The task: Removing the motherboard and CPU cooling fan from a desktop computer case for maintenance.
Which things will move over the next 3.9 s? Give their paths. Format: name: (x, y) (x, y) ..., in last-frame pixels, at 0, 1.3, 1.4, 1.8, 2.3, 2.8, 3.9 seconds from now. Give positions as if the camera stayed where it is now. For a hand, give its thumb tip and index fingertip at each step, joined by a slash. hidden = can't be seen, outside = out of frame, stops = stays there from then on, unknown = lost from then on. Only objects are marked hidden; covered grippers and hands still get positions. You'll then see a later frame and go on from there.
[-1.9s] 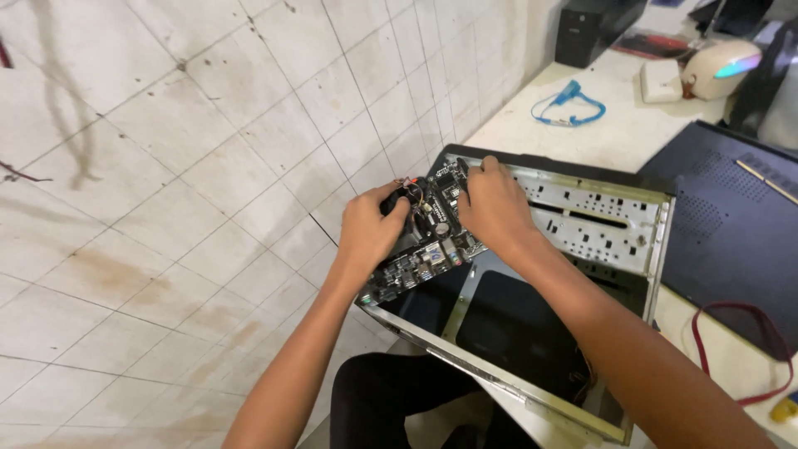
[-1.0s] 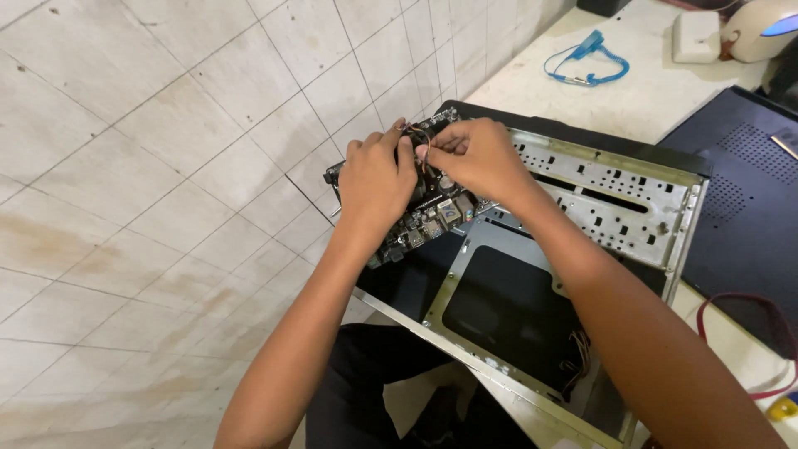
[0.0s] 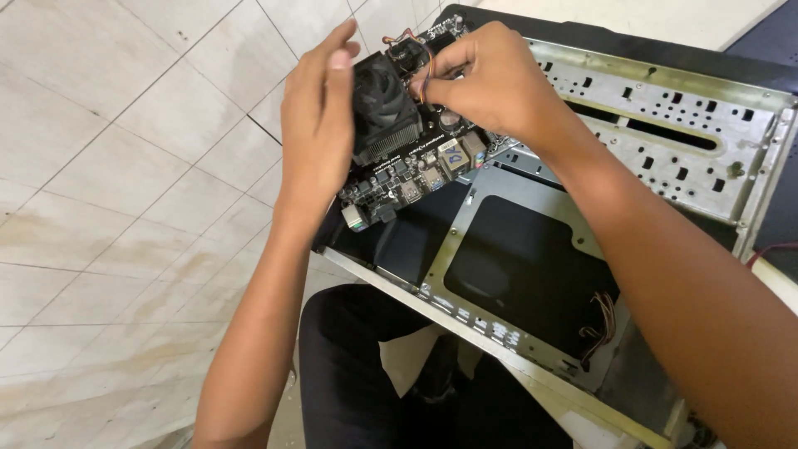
left hand: (342, 59)/(354, 25) (325, 149)/(296, 102) (313, 159)/(295, 101) (301, 138)/(300, 99) (314, 136)/(318, 100) (321, 160)/(301, 113) (329, 148)/(310, 97)
right hand: (413, 85)/(417, 97) (419, 91)/(417, 101) (417, 90)/(417, 103) (427, 90)/(424, 84) (460, 81)/(457, 79) (450, 101)/(438, 82) (426, 99)/(423, 101)

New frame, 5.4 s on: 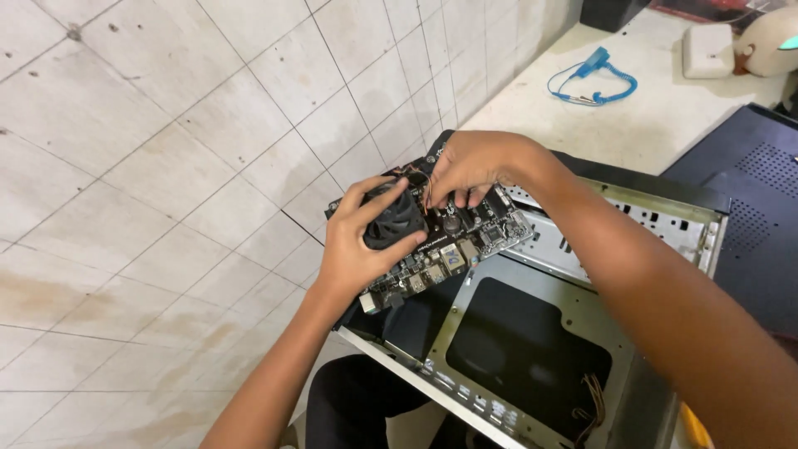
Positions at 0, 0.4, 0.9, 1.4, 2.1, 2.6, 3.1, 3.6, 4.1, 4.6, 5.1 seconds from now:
black motherboard with CPU cooling fan: (426, 234) (425, 231) (424, 233) (424, 233) (413, 225) (431, 209) (463, 176) (501, 161) (505, 155) stops
left hand: (425, 236)/(406, 176) (425, 234)/(412, 178) (426, 230)/(410, 179) (425, 232)/(408, 188) (418, 232)/(401, 188) (431, 215)/(414, 172) (469, 181)/(456, 136) (499, 168)/(488, 97) (499, 164)/(477, 99) (504, 156)/(490, 90) (500, 158)/(478, 80)
right hand: (420, 206)/(428, 199) (431, 207)/(434, 202) (434, 207)/(438, 206) (433, 207)/(433, 209) (467, 137)/(482, 144) (492, 175)/(509, 163) (529, 138)/(544, 127) (566, 141)/(588, 130) (530, 117)/(525, 113) (528, 126)/(527, 119) (516, 119)/(523, 121)

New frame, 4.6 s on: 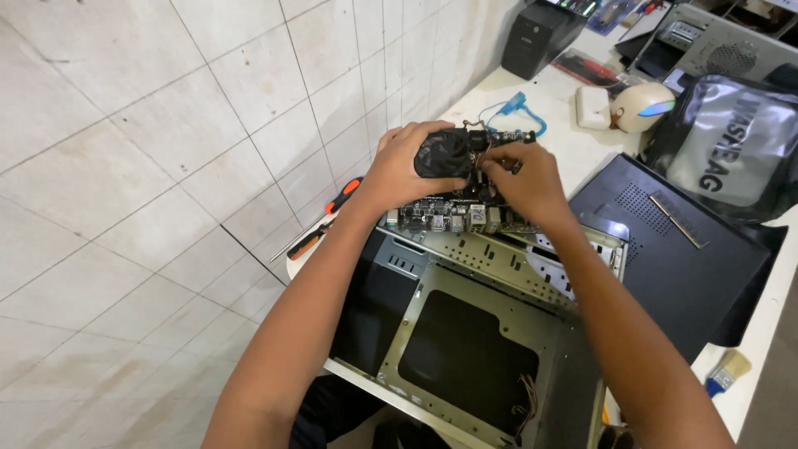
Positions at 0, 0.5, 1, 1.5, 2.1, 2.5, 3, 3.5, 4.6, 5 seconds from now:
black motherboard with CPU cooling fan: (461, 181) (468, 182) (466, 183) (469, 185) (474, 187) (473, 190) (473, 194) stops
left hand: (471, 189)/(454, 126) (466, 191)/(446, 116) (445, 200)/(430, 135) (457, 208)/(447, 121) (460, 201)/(451, 122) (455, 207)/(453, 127) (455, 208)/(455, 130) (457, 210)/(451, 137) (462, 204)/(454, 144) (461, 206)/(455, 148)
right hand: (484, 161)/(482, 155) (475, 155)/(479, 156) (475, 163)/(477, 169) (479, 173)/(481, 170) (483, 162)/(485, 171) (487, 178)/(487, 177) (488, 179)/(484, 177) (486, 184)/(484, 178) (490, 186)/(485, 190) (491, 184)/(484, 191)

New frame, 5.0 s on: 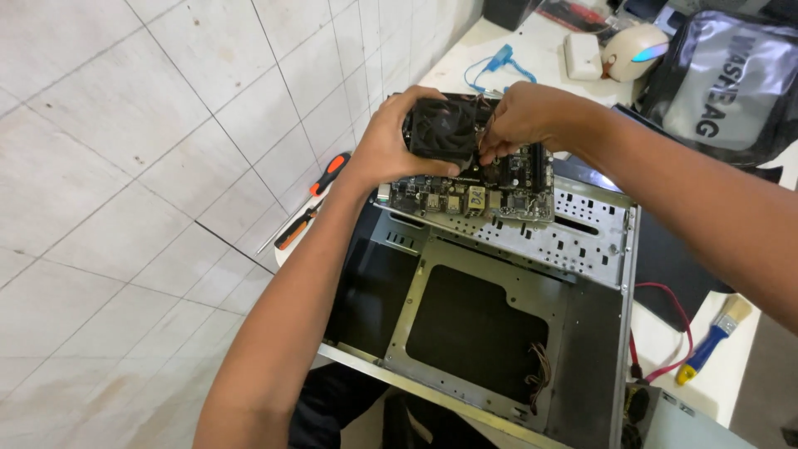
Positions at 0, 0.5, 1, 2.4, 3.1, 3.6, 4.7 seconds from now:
left hand: (458, 167)/(446, 101) (459, 168)/(445, 99) (463, 168)/(449, 90) (438, 131)/(408, 116) (448, 156)/(417, 94) (446, 162)/(418, 100) (449, 160)/(424, 99)
right hand: (486, 140)/(479, 149) (483, 142)/(479, 148) (489, 137)/(486, 145) (486, 132)/(484, 136) (490, 139)/(494, 142) (490, 142)/(493, 143) (483, 141)/(485, 141)

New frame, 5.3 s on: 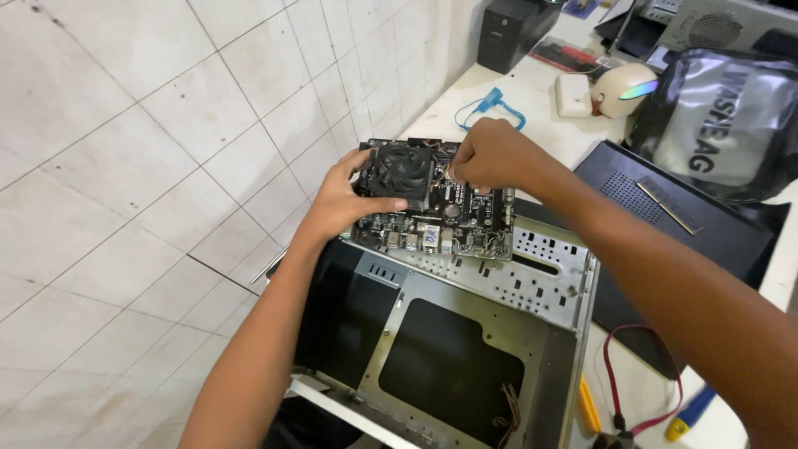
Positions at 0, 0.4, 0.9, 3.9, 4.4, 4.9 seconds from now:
right hand: (451, 175)/(452, 174) (464, 185)/(457, 182) (452, 196)/(452, 184) unknown

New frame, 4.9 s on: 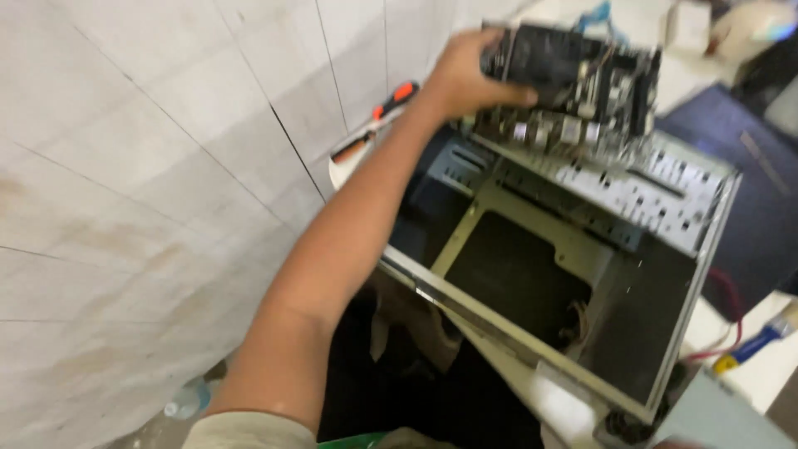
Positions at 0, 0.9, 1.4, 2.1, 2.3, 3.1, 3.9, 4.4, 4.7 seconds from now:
left hand: (534, 98)/(520, 35) (540, 93)/(506, 1) (546, 91)/(513, 10) (537, 110)/(526, 38) (530, 102)/(522, 45) (531, 99)/(519, 40) (520, 99)/outside (526, 20)/outside outside
right hand: outside/(704, 443) (567, 344)/(569, 355) (559, 356)/(555, 318) (498, 27)/(509, 30) (492, 56)/(508, 27) (522, 86)/(504, 44) (514, 88)/(497, 72) (529, 110)/(529, 33) (530, 106)/(559, 29)

